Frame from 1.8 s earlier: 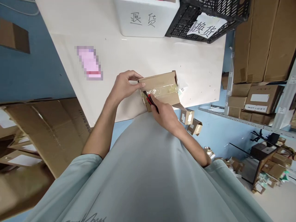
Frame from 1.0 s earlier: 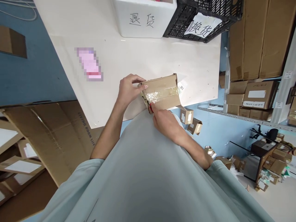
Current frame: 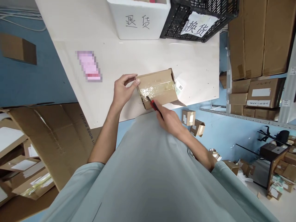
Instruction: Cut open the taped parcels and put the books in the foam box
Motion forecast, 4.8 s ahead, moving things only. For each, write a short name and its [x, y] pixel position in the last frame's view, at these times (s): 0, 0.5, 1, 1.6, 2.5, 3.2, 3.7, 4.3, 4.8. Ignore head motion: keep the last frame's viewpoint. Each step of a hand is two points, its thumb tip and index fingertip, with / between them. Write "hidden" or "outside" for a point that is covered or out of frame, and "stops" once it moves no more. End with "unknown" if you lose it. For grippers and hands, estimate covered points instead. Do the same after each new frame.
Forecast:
taped cardboard parcel with labels: [157, 88] [162, 81] [179, 81] [174, 78] [182, 79] [184, 79] [183, 77] [176, 76] [159, 81]
red and black utility knife: [154, 105] [178, 93] [205, 77] [199, 77] hidden [210, 77] [214, 82] [197, 86] [188, 78]
left hand: [140, 81]/[137, 76] [153, 87]/[145, 71] [176, 86]/[163, 73] [183, 77]/[173, 70] [197, 82]/[200, 76] [201, 83]/[202, 78] [199, 82]/[201, 75] [182, 78]/[178, 69] [149, 82]/[142, 80]
right hand: [159, 112]/[153, 99] [178, 97]/[175, 87] [198, 80]/[198, 81] [193, 76]/[192, 81] unknown

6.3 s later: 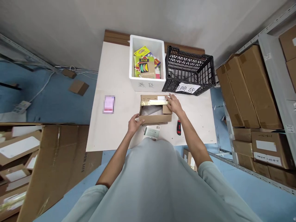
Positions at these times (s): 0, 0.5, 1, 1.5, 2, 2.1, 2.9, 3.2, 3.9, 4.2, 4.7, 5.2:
green illustrated book: [152, 132] [152, 132] [152, 132] [152, 134] [156, 136] [159, 138] [165, 114] [165, 114] [171, 113] [170, 114] [169, 110] [164, 115]
left hand: [145, 119]/[139, 114] [145, 119]/[139, 115] [143, 119]/[137, 115] [147, 136]/[143, 135] [154, 137]/[147, 141] [156, 138]/[148, 142] [158, 118]/[155, 108] [161, 118]/[154, 108] [160, 119]/[158, 111] [166, 128]/[164, 120] [169, 129]/[170, 122] [157, 121]/[152, 111]
right hand: [167, 104]/[165, 96] [161, 99]/[162, 97] [169, 96]/[175, 89] [169, 130]/[170, 129] [160, 136]/[163, 138] [163, 137]/[167, 139] [179, 116]/[178, 111] [176, 114]/[174, 109] [182, 125]/[178, 116] [182, 127]/[176, 116] [163, 127]/[163, 119] [178, 124]/[172, 114]

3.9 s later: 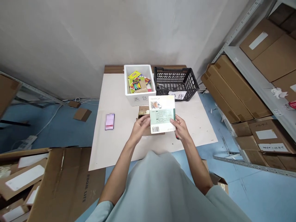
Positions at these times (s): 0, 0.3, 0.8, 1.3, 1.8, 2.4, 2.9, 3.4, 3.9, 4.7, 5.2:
taped cardboard parcel with labels: [144, 115] [144, 115] [144, 115] [144, 115] [144, 115] [144, 115] [144, 115] [144, 115] [151, 117] [154, 118] [161, 119]
green illustrated book: [162, 114] [161, 114] [161, 113] [158, 119] [156, 114] [158, 114] [153, 138] [140, 69] [138, 77] stops
left hand: [151, 118]/[151, 114] [155, 123]/[155, 119] [162, 127]/[162, 121] [149, 121]/[146, 116] [146, 116]/[145, 115] [144, 114]/[139, 114] [146, 137]/[143, 134] [124, 65]/[118, 55] [137, 114]/[134, 116] [131, 117]/[136, 118] [146, 138]/[144, 136]
right hand: [170, 119]/[167, 114] [169, 120]/[165, 114] [155, 126]/[156, 120] [166, 119]/[162, 114] [165, 114]/[161, 112] [167, 113]/[164, 110] [160, 136]/[160, 132] [153, 68]/[153, 65] [164, 111]/[166, 111] [166, 118]/[169, 115] [175, 114]/[176, 116]

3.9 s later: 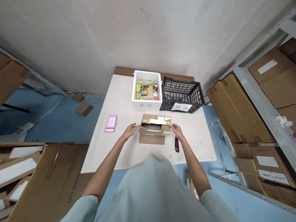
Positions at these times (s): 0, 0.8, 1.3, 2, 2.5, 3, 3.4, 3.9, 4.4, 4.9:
taped cardboard parcel with labels: [155, 127] [156, 127] [163, 128] [156, 130] [160, 121] [198, 156] [221, 190] [218, 217] [204, 191] [204, 191]
left hand: [141, 123]/[138, 123] [135, 123]/[139, 124] [145, 146]/[143, 144] [147, 128]/[141, 123] [144, 124]/[143, 114] [191, 154]/[193, 141] [239, 202]/[238, 184] outside/[243, 219] [214, 198]/[210, 189] [185, 189]/[179, 177]
right hand: [168, 123]/[170, 123] [169, 130]/[171, 127] [178, 127]/[179, 128] [169, 131]/[169, 130] [175, 134]/[176, 128] [219, 196]/[219, 187] outside outside [239, 221]/[231, 213] [206, 183]/[201, 177]

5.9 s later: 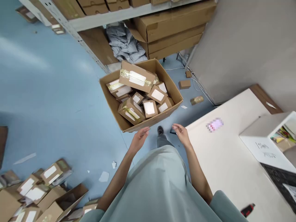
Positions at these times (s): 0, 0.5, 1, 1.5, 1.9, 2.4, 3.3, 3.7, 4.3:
large taped cardboard parcel: [137, 77] [137, 77] [136, 76] [130, 75] [146, 82] [219, 136] [235, 163] stops
medium taped cardboard parcel: [131, 112] [131, 112] [131, 112] [131, 112] [131, 112] [131, 112] [131, 112] [131, 112] [128, 106]
left hand: [150, 131]/[150, 128] [138, 96]/[136, 97] [126, 77]/[119, 72] [115, 77]/[114, 75] [126, 90]/[128, 90] [199, 145]/[197, 141] [190, 133]/[191, 132] [141, 111]/[141, 110] [127, 108]/[127, 106]
right hand: [173, 126]/[172, 125] [157, 95]/[157, 97] [152, 76]/[152, 78] [141, 61]/[144, 59] [162, 59]/[166, 52] [243, 121]/[243, 114] [238, 114]/[228, 111] [152, 83]/[154, 86] [137, 108]/[137, 109]

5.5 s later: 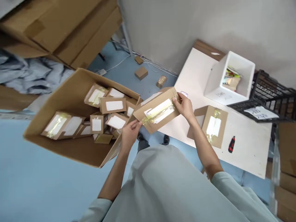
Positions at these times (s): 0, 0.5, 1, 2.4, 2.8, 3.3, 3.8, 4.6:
medium taped cardboard parcel: [158, 110] [207, 120] [208, 123] stops
small taped cardboard parcel: [62, 126] [62, 126] [62, 126] [67, 126] [73, 125] [89, 109] [170, 114] [204, 122]
left hand: [142, 123]/[141, 121] [206, 141]/[202, 137] [180, 135]/[177, 129] [70, 128]/[62, 127] [58, 126]/[55, 125] [62, 128]/[64, 118] [161, 126]/[166, 124] [201, 132]/[203, 132]
right hand: [172, 98]/[173, 93] [211, 107]/[211, 103] [181, 108]/[181, 103] [77, 120]/[82, 115] [72, 117]/[79, 114] [98, 99]/[104, 95] [183, 111]/[183, 106] [206, 116]/[205, 112]

